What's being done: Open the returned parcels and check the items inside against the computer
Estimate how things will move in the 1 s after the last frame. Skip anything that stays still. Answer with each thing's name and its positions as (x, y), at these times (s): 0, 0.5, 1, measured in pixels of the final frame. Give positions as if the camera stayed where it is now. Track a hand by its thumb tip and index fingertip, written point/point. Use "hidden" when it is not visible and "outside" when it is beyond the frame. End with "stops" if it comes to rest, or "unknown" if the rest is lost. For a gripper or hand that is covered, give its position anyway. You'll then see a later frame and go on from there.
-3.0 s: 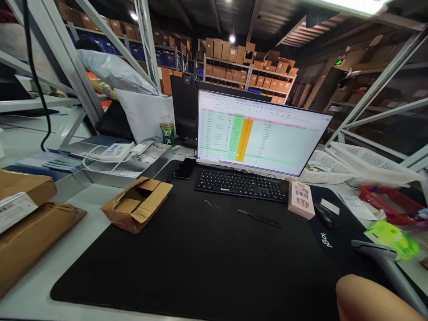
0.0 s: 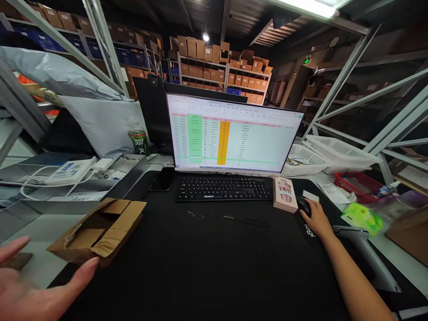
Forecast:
worn cardboard box with loose flaps: (100, 231) (100, 231) (116, 225)

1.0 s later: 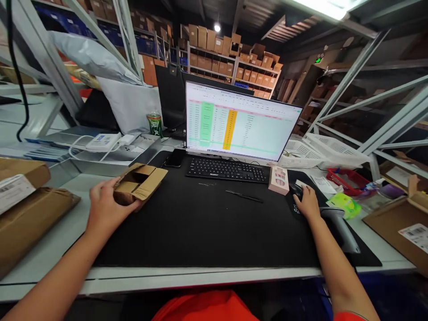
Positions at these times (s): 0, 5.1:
right hand: (295, 194)/(301, 185) (259, 205)/(256, 205)

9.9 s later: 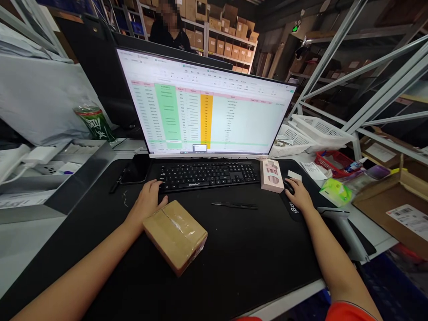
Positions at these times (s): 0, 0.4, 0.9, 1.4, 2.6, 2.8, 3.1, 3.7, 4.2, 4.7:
small cardboard parcel with white label: (175, 235) (175, 235) (175, 235) (177, 231) (185, 226) stops
thin black knife: (235, 205) (235, 205) (235, 205) (235, 205) (172, 224) (169, 223) (188, 239) (167, 223) (194, 243) (252, 230)
left hand: (166, 195)/(163, 182) (167, 195)/(163, 184) (159, 191)/(157, 183) (186, 272)/(182, 251) (179, 253)/(166, 235) (180, 253)/(167, 235) (179, 252)/(166, 236) (177, 249)/(164, 237) (177, 251)/(165, 232) (171, 241)/(173, 215)
right hand: (286, 189)/(284, 180) (287, 189)/(285, 180) (286, 188)/(284, 179) (252, 208)/(247, 196) (195, 231)/(185, 233) (196, 233)/(183, 228) (215, 242)/(205, 246) (191, 231)/(186, 229) (226, 252)/(207, 249) (271, 241)/(248, 228)

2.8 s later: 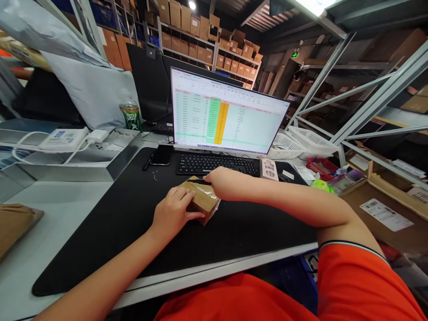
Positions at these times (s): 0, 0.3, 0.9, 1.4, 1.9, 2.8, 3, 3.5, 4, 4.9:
small cardboard parcel with white label: (200, 200) (200, 199) (198, 200) (198, 200) (197, 200) (193, 201) (196, 202) (201, 205) (202, 206) (192, 204)
thin black knife: (199, 181) (214, 188) (199, 180) (217, 192) (253, 196) (251, 190) stops
left hand: (199, 211)/(193, 195) (199, 210)/(192, 196) (198, 208)/(191, 196) (197, 210)/(191, 194) (192, 204)/(194, 187) (185, 206)/(189, 196) (187, 208)/(190, 195) (197, 218)/(194, 194) (199, 222)/(196, 199) (189, 210)/(189, 201)
right hand: (218, 187)/(207, 188) (232, 189)/(224, 195) (215, 185)/(210, 187) (238, 196)/(225, 198) (266, 202)/(250, 195) (356, 153)/(305, 144) (231, 184)/(226, 178) (197, 190)/(198, 190) (198, 187)/(200, 191) (198, 196)/(202, 192)

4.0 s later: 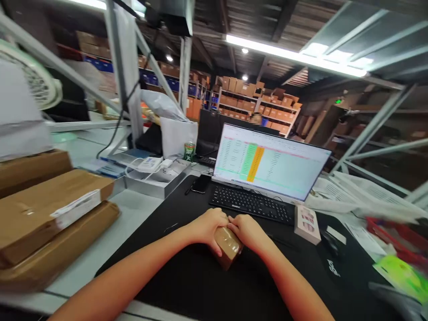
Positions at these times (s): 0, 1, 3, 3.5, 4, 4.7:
small cardboard parcel with white label: (227, 244) (223, 238) (229, 242) (229, 242) (223, 232) (225, 244)
thin black knife: (284, 242) (284, 242) (284, 242) (284, 242) (277, 237) (261, 246)
left hand: (223, 262)/(224, 234) (217, 244)/(219, 235) (240, 232)/(238, 226) (241, 231)/(238, 227) (228, 214)/(224, 217) (240, 228)/(235, 225)
right hand: (228, 222)/(229, 227) (227, 232)/(230, 228) unknown

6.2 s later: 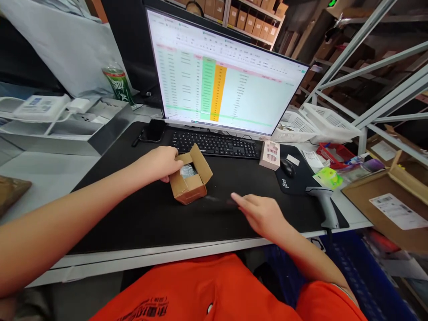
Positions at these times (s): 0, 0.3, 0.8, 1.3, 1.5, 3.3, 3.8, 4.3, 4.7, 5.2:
small cardboard parcel with white label: (189, 177) (194, 177) (194, 178) (188, 177) (188, 176) (186, 179) (158, 161) (77, 162) stops
thin black knife: (226, 200) (212, 195) (216, 187) (250, 173) (241, 174) hidden hidden (255, 187) stops
round bubble-wrapped item: (188, 171) (188, 171) (188, 171) (188, 171) (188, 171) (199, 155) (243, 172) (209, 181) (206, 177) (200, 183)
left hand: (181, 166)/(179, 164) (185, 164)/(184, 160) (184, 163)/(186, 157) (170, 161)/(172, 148) (170, 162)/(173, 151) (166, 162)/(174, 146) (158, 187)/(144, 162) unknown
right hand: (246, 204)/(232, 192) (234, 202)/(218, 193) (234, 195)/(222, 185) (253, 182)/(250, 173) (250, 178)/(246, 170) (212, 162)/(212, 144) (247, 170)/(247, 164) (216, 177)/(217, 168) (217, 176)/(223, 168) (208, 183)/(206, 181)

